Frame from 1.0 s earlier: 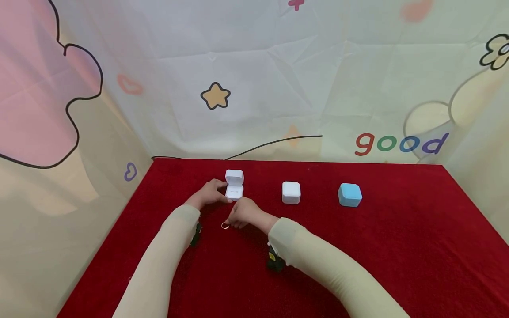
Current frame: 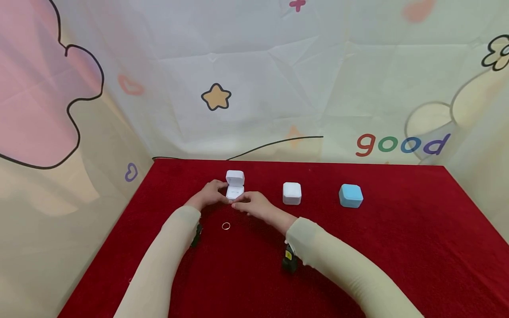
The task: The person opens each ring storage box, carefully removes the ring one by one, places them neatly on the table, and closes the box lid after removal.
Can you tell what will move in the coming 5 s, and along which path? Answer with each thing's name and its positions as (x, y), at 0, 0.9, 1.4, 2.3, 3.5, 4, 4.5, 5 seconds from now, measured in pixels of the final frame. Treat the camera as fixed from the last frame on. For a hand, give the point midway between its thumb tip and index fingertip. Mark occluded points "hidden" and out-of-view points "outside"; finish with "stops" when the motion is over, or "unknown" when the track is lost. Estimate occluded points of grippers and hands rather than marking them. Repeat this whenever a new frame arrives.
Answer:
right hand: (237, 202) (247, 185) (248, 177) (247, 173) (244, 174) stops

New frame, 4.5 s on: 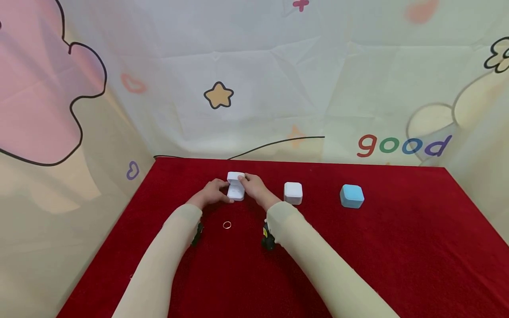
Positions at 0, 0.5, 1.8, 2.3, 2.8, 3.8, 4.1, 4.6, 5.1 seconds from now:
right hand: (244, 174) (245, 175) (245, 178) (244, 180) (244, 180) (243, 184) stops

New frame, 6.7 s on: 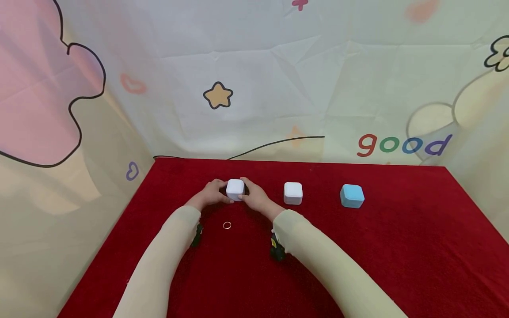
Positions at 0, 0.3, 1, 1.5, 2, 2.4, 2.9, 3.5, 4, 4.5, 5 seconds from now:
left hand: (236, 189) (236, 189) (234, 190) (231, 187) (229, 188) (229, 188) (231, 188) (245, 192) (263, 191) (277, 189) (284, 190)
right hand: (243, 185) (244, 185) (245, 185) (247, 189) (252, 192) (258, 194) (269, 197) (290, 199) (302, 193) (305, 190) (306, 189)

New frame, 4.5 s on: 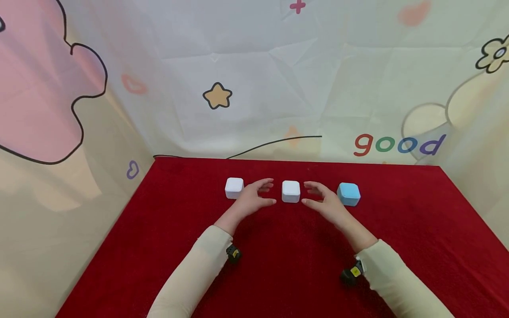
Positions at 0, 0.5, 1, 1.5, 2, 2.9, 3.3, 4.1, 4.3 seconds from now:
left hand: (276, 187) (282, 189) (284, 188) stops
right hand: (303, 189) (304, 187) (301, 186) (299, 185) (296, 185) stops

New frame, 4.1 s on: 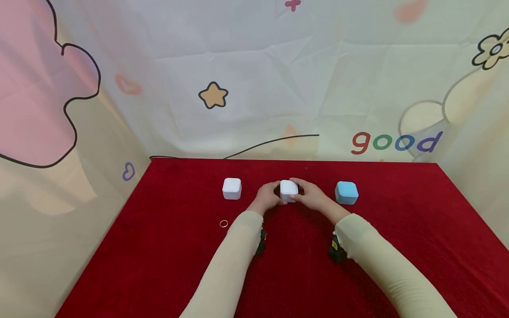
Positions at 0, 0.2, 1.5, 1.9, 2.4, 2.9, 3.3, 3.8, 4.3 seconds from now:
right hand: (290, 186) (291, 186) (291, 183) (291, 181) (290, 180) (291, 179) stops

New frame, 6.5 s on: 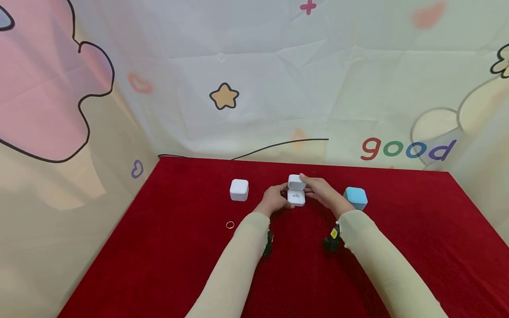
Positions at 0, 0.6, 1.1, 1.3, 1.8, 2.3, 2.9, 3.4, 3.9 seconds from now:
right hand: (299, 176) (306, 174) (311, 173) (312, 177) (306, 184) (301, 190) (300, 193) stops

